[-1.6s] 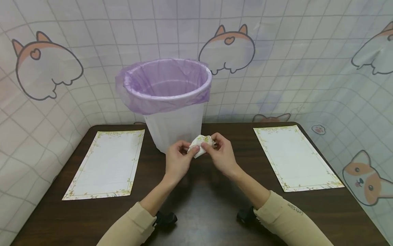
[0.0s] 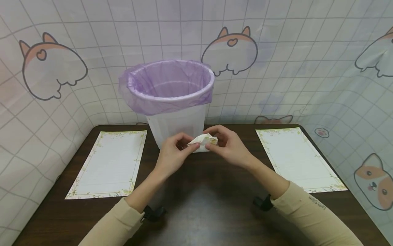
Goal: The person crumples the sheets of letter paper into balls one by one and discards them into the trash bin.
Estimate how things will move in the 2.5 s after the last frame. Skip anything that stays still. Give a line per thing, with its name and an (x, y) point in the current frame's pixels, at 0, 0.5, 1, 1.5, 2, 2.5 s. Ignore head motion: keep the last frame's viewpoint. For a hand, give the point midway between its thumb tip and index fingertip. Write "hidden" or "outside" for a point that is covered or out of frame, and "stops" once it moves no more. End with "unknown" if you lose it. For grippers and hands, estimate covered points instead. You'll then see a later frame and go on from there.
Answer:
white letter paper with floral border: (203, 142) (208, 138) (210, 134) (212, 128) (210, 114) (205, 89)
left hand: (197, 143) (173, 121) (135, 95) (135, 90) stops
right hand: (204, 139) (209, 135) (212, 131) (214, 126) (212, 113) (209, 88)

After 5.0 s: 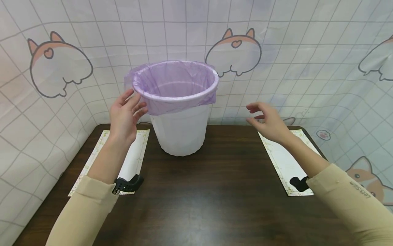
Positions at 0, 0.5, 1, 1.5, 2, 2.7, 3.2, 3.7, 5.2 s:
white letter paper with floral border: (294, 163) (294, 163) (294, 163) (300, 163) (293, 166) (283, 171) (276, 173) (263, 172) (242, 177)
left hand: (140, 93) (155, 118) (172, 138) (179, 149) (187, 156) (193, 162) (201, 167) stops
right hand: (244, 114) (261, 131) (277, 139) (277, 152) (270, 149) (271, 154) (269, 156) (262, 153) (250, 156)

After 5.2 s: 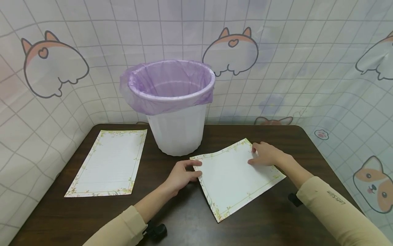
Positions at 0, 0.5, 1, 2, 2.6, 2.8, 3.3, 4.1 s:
white letter paper with floral border: (235, 178) (221, 172) (214, 173) (214, 174) (212, 176) (211, 178) (209, 179) (207, 179)
left hand: (201, 167) (189, 163) (181, 162) (177, 163) (178, 162) (180, 162) (183, 163) (185, 163)
right hand: (247, 156) (245, 152) (244, 152) (240, 146) (230, 152) (227, 156) (220, 160) (215, 165)

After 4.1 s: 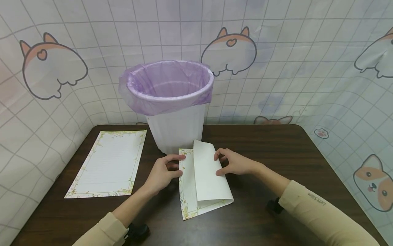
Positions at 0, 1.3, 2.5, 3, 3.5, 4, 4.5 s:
white letter paper with floral border: (206, 179) (203, 177) (195, 180) (194, 176) (197, 176) (201, 171) (202, 164)
left hand: (184, 163) (187, 163) (190, 161) (190, 159) (195, 162) (192, 158) (194, 159)
right hand: (215, 165) (207, 165) (205, 166) (200, 170) (201, 167) (207, 159) (204, 161)

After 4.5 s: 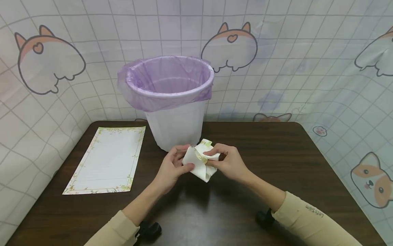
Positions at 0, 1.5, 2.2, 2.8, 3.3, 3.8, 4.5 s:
white letter paper with floral border: (201, 161) (202, 151) (196, 151) (198, 158) (197, 155) (194, 150) (197, 145)
left hand: (193, 156) (199, 148) (194, 147) (197, 155) (195, 154) (192, 148) (197, 149)
right hand: (204, 158) (208, 152) (205, 150) (203, 162) (201, 158) (199, 153) (202, 152)

